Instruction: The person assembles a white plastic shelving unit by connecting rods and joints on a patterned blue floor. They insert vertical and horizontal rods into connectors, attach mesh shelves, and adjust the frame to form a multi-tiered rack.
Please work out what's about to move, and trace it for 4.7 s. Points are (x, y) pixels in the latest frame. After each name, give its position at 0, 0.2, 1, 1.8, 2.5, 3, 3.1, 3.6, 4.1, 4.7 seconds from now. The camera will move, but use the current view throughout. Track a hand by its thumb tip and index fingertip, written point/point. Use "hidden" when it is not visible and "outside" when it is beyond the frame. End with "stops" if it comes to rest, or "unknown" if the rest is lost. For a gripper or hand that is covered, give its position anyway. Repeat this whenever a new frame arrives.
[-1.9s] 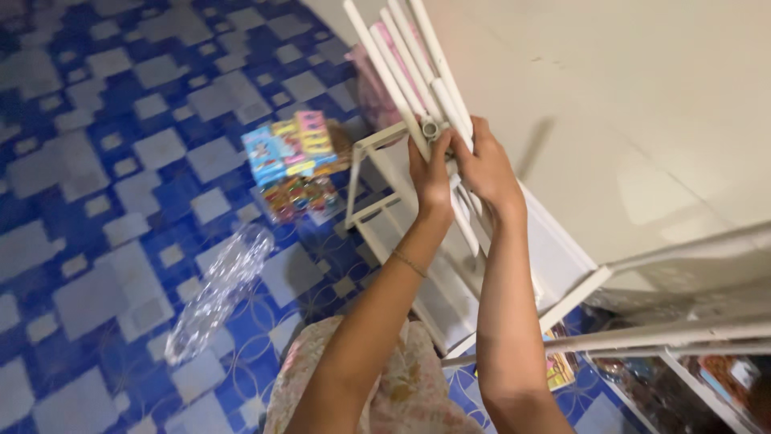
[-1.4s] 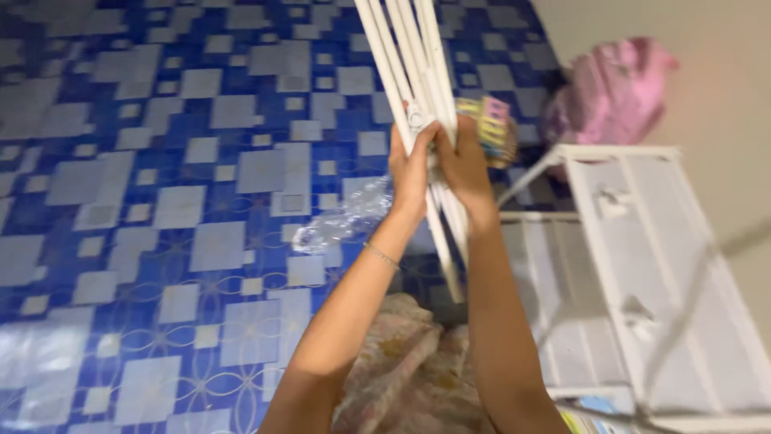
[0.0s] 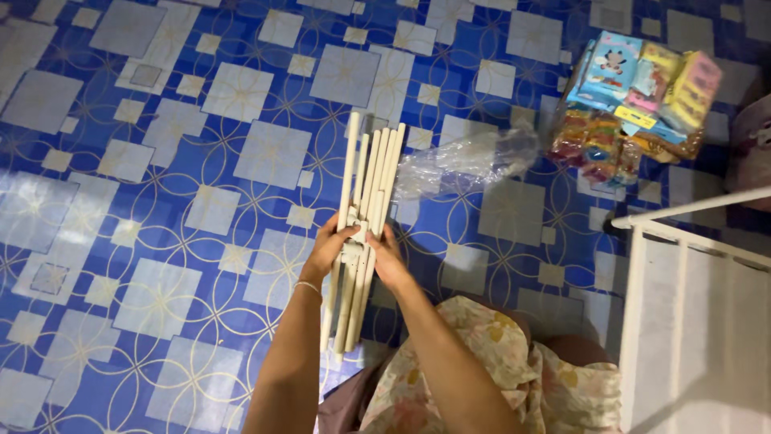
bundle of white rods: (360, 229) (364, 227) (366, 225) (366, 244) stops
white plastic connector: outside outside outside outside outside outside outside outside outside (625, 299)
white plastic connector pieces: outside outside outside outside outside outside outside outside outside (627, 325)
left hand: (357, 228)/(353, 208) (356, 224)/(349, 203) (351, 232)/(338, 207) (344, 227)/(328, 209) (463, 241)/(447, 205) outside outside outside outside (573, 263)/(593, 236)
right hand: (366, 229)/(369, 216) (373, 230)/(381, 212) (388, 240)/(395, 216) (388, 241)/(407, 215) (511, 260)/(559, 237) outside outside outside outside (705, 329)/(672, 282)

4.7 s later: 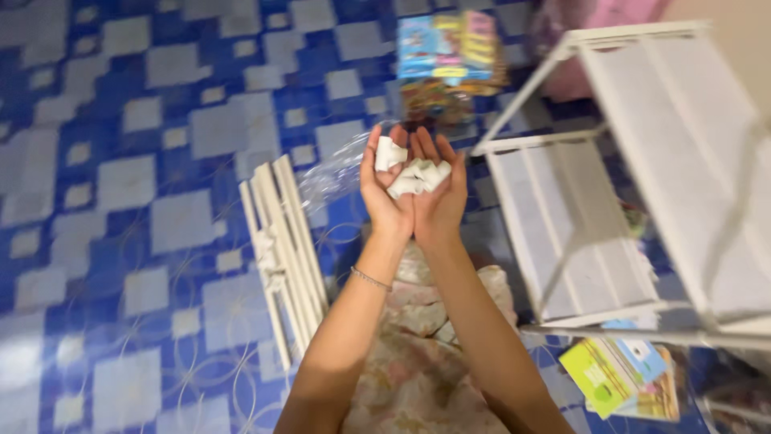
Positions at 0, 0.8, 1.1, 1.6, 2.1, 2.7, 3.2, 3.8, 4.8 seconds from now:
white plastic connector: (389, 153) (247, 265) (256, 269) (245, 289) (245, 289) (245, 289) (245, 289) (245, 289) hidden
white plastic connector pieces: (419, 177) (259, 258) (261, 259) (260, 264) (260, 264) (260, 264) (260, 264) (260, 264) hidden
clear plastic bag: (337, 171) (337, 171) (337, 171) (337, 171) (337, 171) (335, 160) (364, 114) (331, 127) (326, 90)
left hand: (367, 152)/(377, 129) (212, 275)/(227, 250) (227, 275)/(242, 256) (243, 264)/(252, 258) (284, 233)/(265, 222) (322, 183)/(305, 155) (317, 146)/(319, 135) (312, 100)/(310, 96) (366, 139)/(343, 131)
right hand: (465, 154)/(439, 135) (273, 240)/(269, 237) (286, 243)/(276, 242) (301, 235)/(294, 233) (338, 207)/(331, 202) (360, 174)/(366, 173) (342, 135)/(326, 102) (335, 118)/(344, 98) (405, 135)/(423, 118)

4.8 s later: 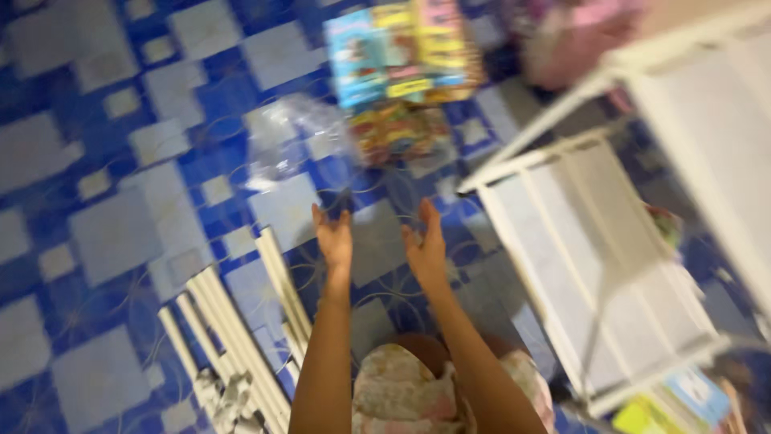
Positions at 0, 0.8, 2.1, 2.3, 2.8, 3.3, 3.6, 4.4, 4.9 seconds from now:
left hand: (347, 214)/(314, 206) outside outside outside outside outside outside outside outside

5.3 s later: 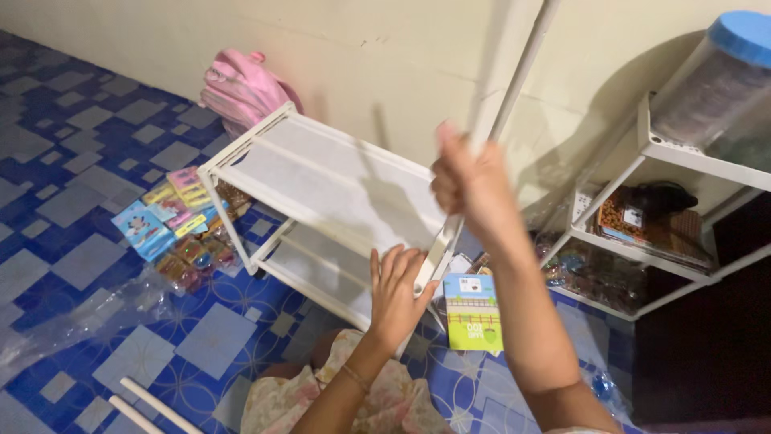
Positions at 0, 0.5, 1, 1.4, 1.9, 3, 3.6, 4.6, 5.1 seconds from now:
long white rod: (482, 102) (377, 150) (224, 217) (157, 400) outside outside stops
left hand: (435, 285)/(422, 257) (410, 311)/(409, 259) (278, 283)/(288, 282) outside outside outside outside outside (189, 401)/(143, 407)
right hand: (450, 146)/(459, 183) (377, 232)/(384, 253) (281, 301)/(274, 290) outside outside outside outside outside (210, 391)/(182, 354)

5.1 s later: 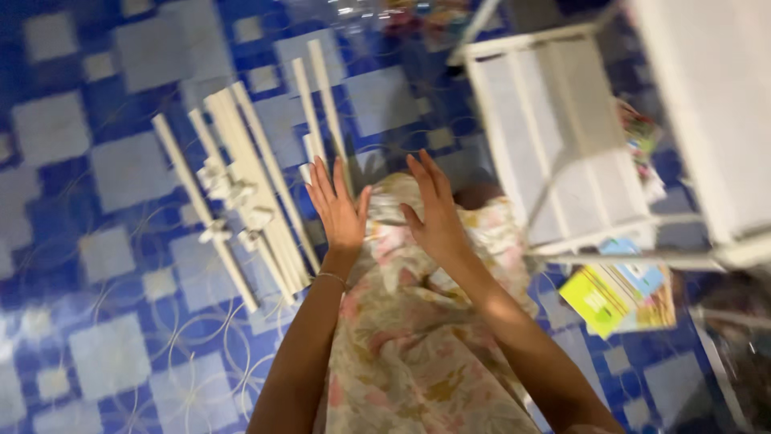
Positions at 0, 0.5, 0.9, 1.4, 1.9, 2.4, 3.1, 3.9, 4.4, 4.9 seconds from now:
long white rod: hidden outside outside outside outside outside outside (319, 90) (286, 152) (287, 167)
left hand: (369, 185)/(336, 158) outside outside outside outside outside outside (341, 163)/(342, 159) (306, 206)/(297, 212) (309, 213)/(291, 205)
right hand: (401, 204)/(410, 155) outside outside outside outside outside outside (347, 219)/(346, 210) (342, 196)/(351, 165) (335, 207)/(341, 165)

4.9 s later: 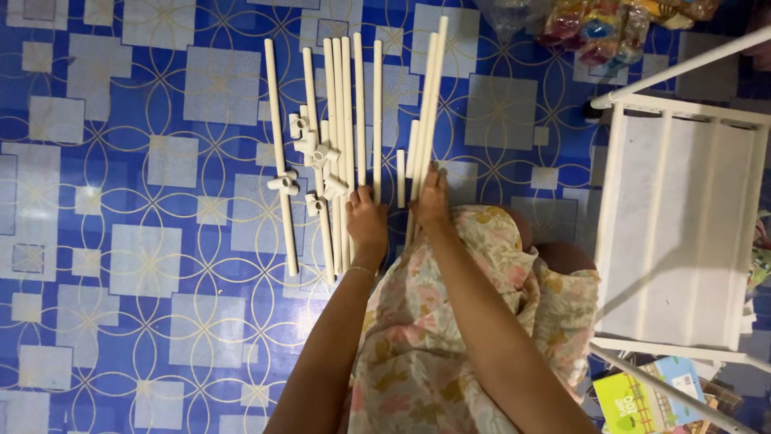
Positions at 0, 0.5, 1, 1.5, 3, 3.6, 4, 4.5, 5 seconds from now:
white two-tier shelf rack: (681, 223) (681, 223) (681, 223) (681, 223) (681, 223) (681, 223) outside outside (703, 209)
left hand: (384, 206)/(370, 191) (378, 198)/(370, 177) (389, 204)/(379, 175) (388, 205)/(380, 177) (606, 242)/(619, 197) outside outside outside outside
right hand: (409, 203)/(436, 162) (393, 211)/(404, 164) (392, 206)/(405, 167) (391, 204)/(403, 167) (646, 301)/(740, 292) outside outside outside outside

